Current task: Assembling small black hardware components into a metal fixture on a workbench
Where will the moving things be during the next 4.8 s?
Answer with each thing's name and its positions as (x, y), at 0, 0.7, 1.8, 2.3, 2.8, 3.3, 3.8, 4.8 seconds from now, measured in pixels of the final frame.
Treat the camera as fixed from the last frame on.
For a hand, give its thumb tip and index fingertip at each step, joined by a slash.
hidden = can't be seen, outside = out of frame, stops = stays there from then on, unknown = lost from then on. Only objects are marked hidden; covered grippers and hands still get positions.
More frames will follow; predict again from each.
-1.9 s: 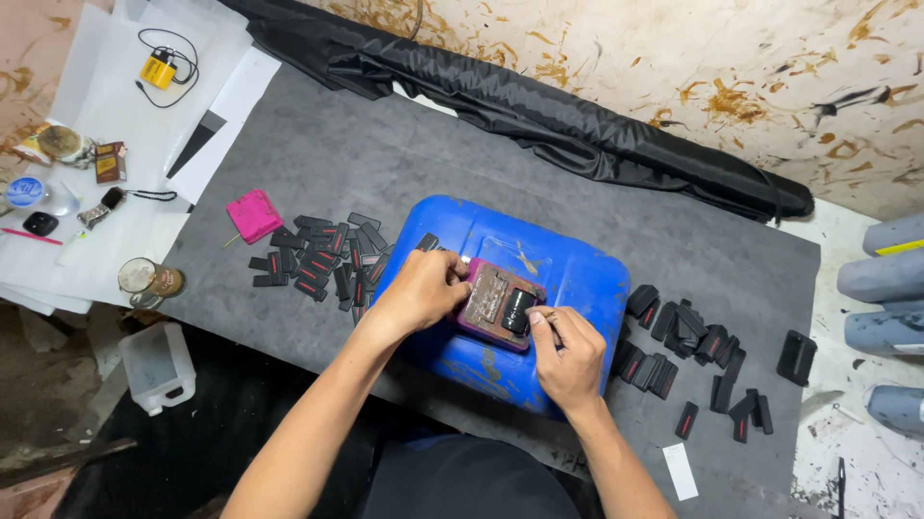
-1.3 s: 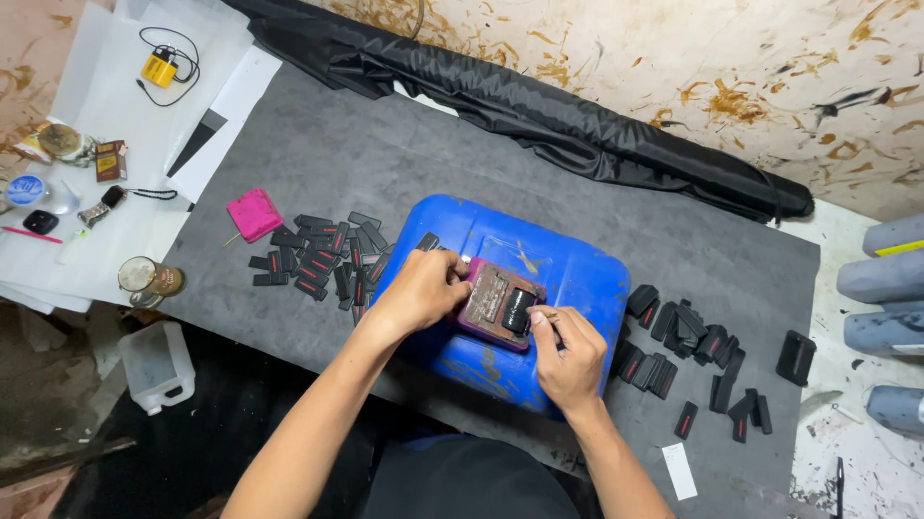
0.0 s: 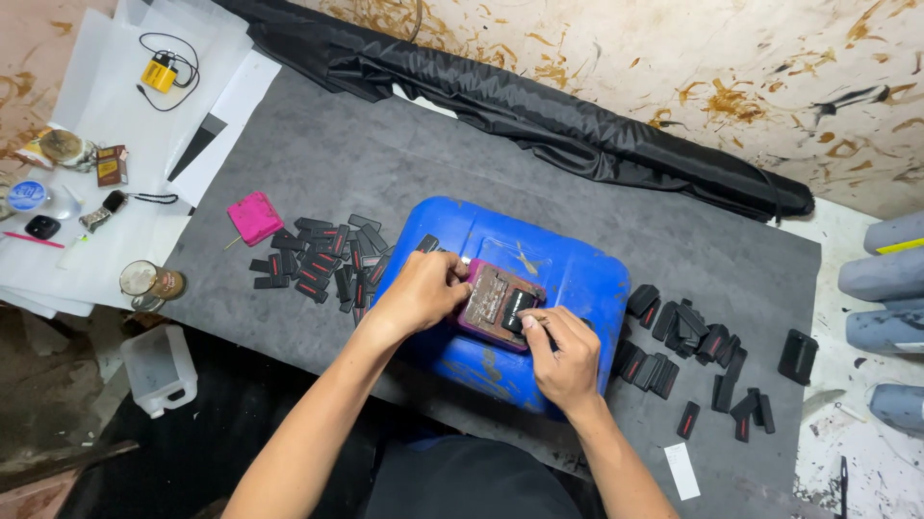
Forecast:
thin pick tool: (539, 320) (568, 304) (565, 303) (565, 304) (564, 305) (545, 322) stops
right hand: (528, 311)/(522, 330) (562, 296)/(541, 307) (558, 296)/(543, 295) (557, 297)/(543, 295) (561, 300)/(545, 294) (537, 320)/(529, 321) (531, 315)/(522, 314) (538, 311)/(530, 317)

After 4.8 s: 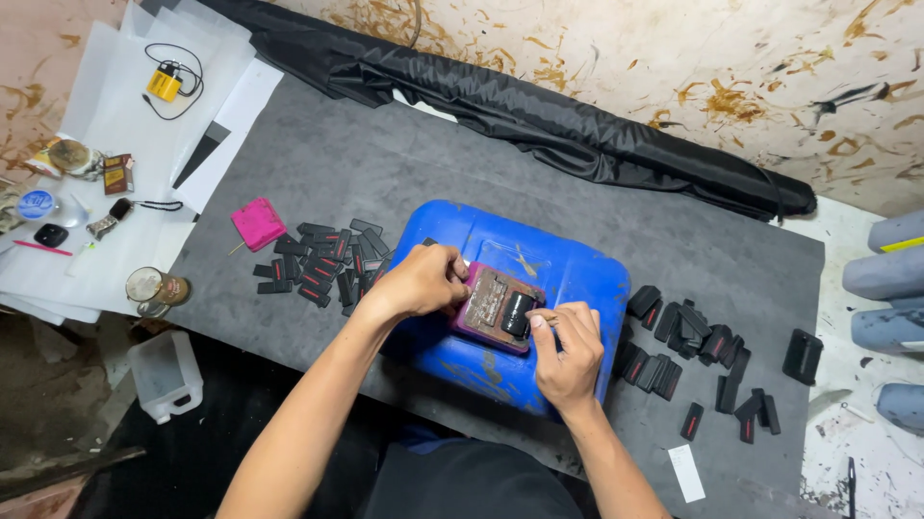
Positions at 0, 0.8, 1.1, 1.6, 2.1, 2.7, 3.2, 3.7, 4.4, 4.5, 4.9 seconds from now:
thin pick tool: (543, 319) (538, 320) (537, 321) (536, 323) (536, 321) (541, 317) (573, 318) (583, 331) (576, 305) stops
left hand: (464, 294)/(461, 283) (461, 291)/(459, 281) (461, 290)/(461, 283) (461, 291)/(462, 283) (463, 291)/(461, 282) (462, 293)/(460, 283) (466, 293)/(460, 282) (476, 291)/(464, 263) (482, 298)/(468, 284) stops
right hand: (538, 314)/(529, 320) (534, 315)/(524, 322) (529, 319)/(522, 324) (528, 319)/(521, 328) (530, 315)/(526, 331) (535, 313)/(525, 320) (563, 313)/(551, 334) (575, 322)/(562, 344) (566, 295)/(551, 306) stops

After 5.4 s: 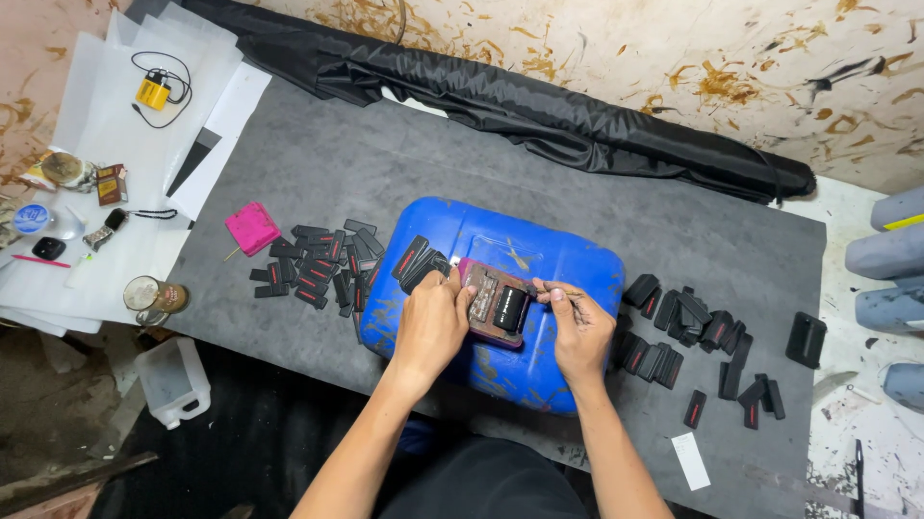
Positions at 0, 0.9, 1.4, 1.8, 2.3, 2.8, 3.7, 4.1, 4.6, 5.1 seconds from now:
left hand: (469, 290)/(458, 275) (473, 289)/(459, 271) (498, 335)/(488, 266) (498, 333)/(490, 265) (498, 331)/(489, 266) (491, 303)/(486, 259) (475, 291)/(461, 267) stops

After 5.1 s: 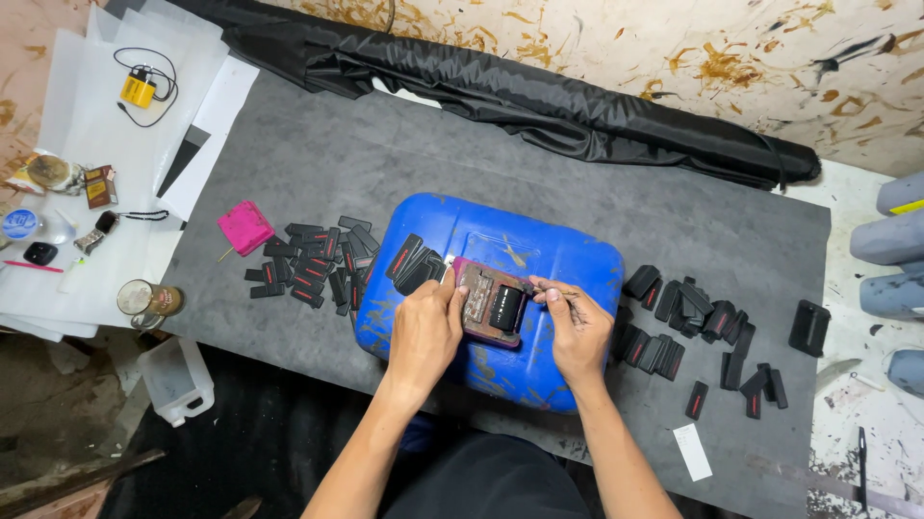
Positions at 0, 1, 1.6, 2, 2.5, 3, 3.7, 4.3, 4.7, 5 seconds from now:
thin pick tool: (559, 294) (560, 294) (558, 294) (558, 294) (558, 293) (557, 295) (568, 312) (542, 338) stops
left hand: (462, 288)/(454, 270) (484, 303)/(456, 259) (483, 301)/(455, 256) (482, 303)/(455, 256) (484, 336)/(474, 257) (478, 333)/(474, 261) (474, 334)/(472, 259) (466, 338)/(467, 258) stops
right hand: (550, 287)/(535, 288) (549, 288)/(536, 291) (549, 288)/(536, 289) (549, 287)/(536, 288) (550, 286)/(536, 289) (548, 286)/(535, 289) (563, 306)/(547, 317) (536, 328)/(522, 333) stops

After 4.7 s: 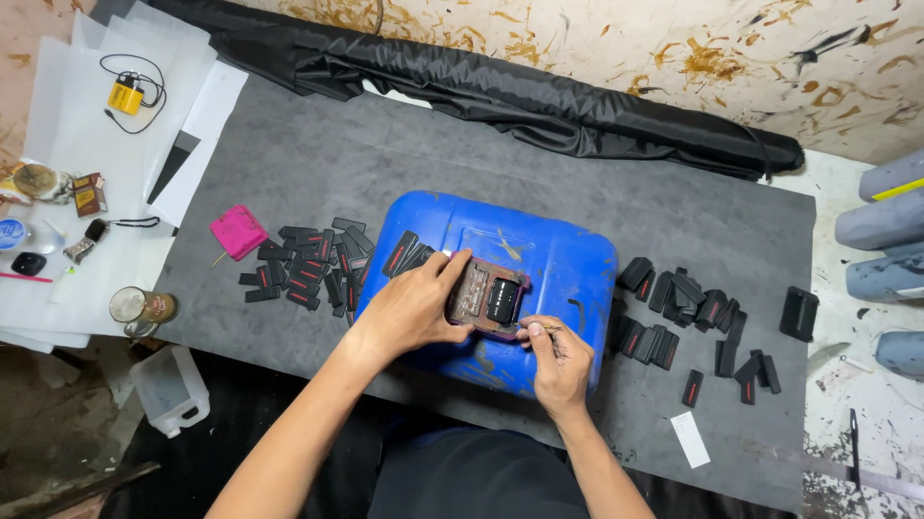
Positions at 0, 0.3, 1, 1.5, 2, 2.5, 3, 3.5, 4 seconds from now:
thin pick tool: (541, 329) (541, 329) (541, 330) (540, 330) (540, 330) (539, 330) (561, 313) (549, 302) (549, 302)
left hand: (467, 333)/(468, 251) (465, 332)/(466, 252) (468, 333)/(467, 251) (467, 333)/(466, 251) (466, 333)/(467, 250) (465, 332)/(466, 251) (469, 314)/(458, 249) (443, 283)/(447, 263) (446, 283)/(450, 253)
right hand: (536, 322)/(522, 327) (535, 323)/(520, 327) (534, 323)/(520, 330) (533, 323)/(519, 330) (532, 324)/(519, 330) (532, 323)/(517, 328) (555, 308)/(539, 311) (538, 297)/(526, 310) (537, 297)/(524, 303)

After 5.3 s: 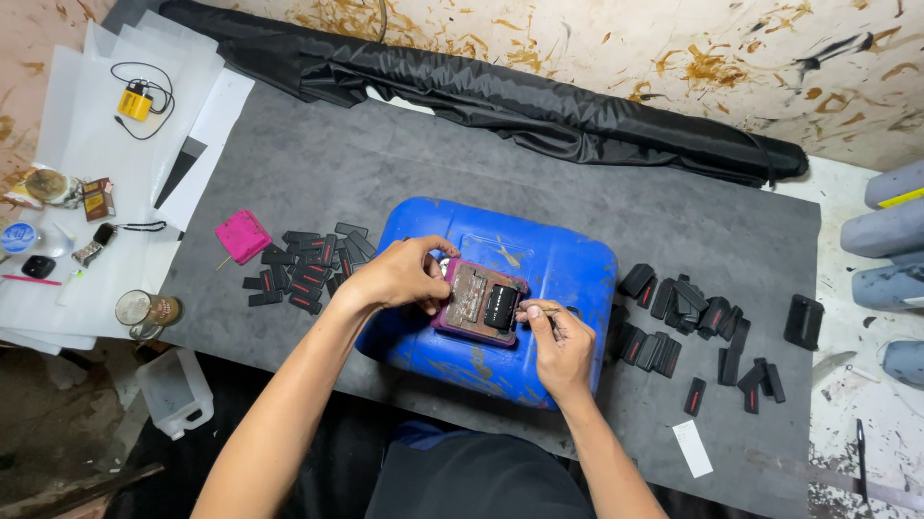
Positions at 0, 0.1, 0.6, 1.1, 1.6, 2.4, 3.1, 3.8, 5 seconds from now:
right hand: (534, 305)/(522, 309) (535, 305)/(522, 309) (534, 306)/(522, 310) (533, 305)/(520, 311) (533, 306)/(520, 310) (526, 307)/(514, 308) (523, 306)/(512, 309) (523, 305)/(512, 312) (536, 308)/(524, 328)

